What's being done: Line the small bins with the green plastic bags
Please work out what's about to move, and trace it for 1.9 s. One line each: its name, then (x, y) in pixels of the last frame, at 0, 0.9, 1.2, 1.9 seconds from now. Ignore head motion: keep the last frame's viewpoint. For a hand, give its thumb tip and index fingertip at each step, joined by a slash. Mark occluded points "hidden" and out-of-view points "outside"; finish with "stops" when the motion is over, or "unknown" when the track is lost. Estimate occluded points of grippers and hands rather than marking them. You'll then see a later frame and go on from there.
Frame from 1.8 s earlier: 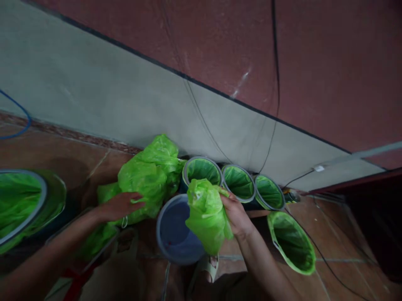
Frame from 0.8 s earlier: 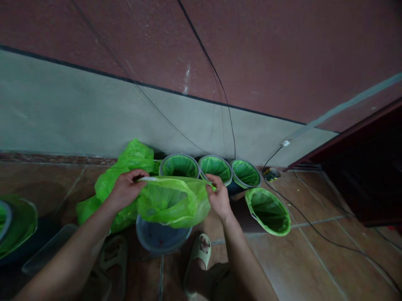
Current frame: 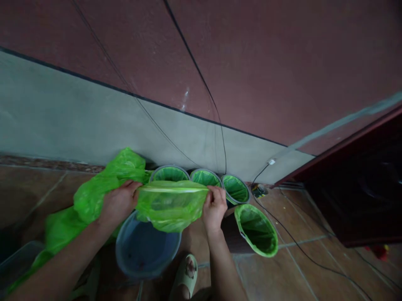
green plastic bag: (171, 206) (189, 199) (188, 210) (186, 210)
left hand: (136, 192)/(141, 188) (166, 206)/(169, 193) (170, 206)/(172, 198) (167, 202)/(173, 196)
right hand: (212, 193)/(205, 189) (174, 204)/(167, 202) (181, 200)/(177, 199) (184, 197)/(180, 197)

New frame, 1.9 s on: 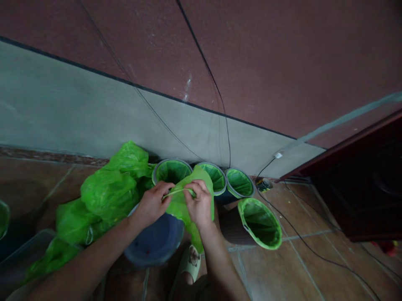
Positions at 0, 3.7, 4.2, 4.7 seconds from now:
green plastic bag: (188, 203) outside outside (150, 281)
left hand: (169, 195)/(175, 189) outside/(10, 279) outside/(32, 227) (21, 272)/(57, 216)
right hand: (187, 190)/(183, 190) (190, 239)/(179, 246) (244, 242)/(239, 216) (240, 259)/(231, 233)

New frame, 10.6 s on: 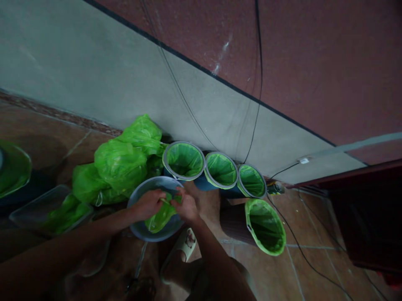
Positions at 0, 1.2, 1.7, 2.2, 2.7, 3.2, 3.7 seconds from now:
left hand: (159, 201)/(163, 205) (159, 201)/(167, 198) unknown
right hand: (172, 201)/(176, 188) (174, 196)/(168, 193) unknown

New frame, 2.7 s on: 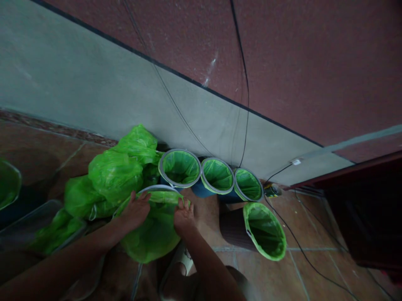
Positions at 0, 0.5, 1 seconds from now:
green plastic bag: (151, 227) (152, 226) (163, 226)
left hand: (142, 210)/(146, 214) (144, 202)/(148, 200) (147, 195)/(150, 193)
right hand: (178, 215)/(175, 209) (180, 213)/(180, 208) (189, 203)/(188, 197)

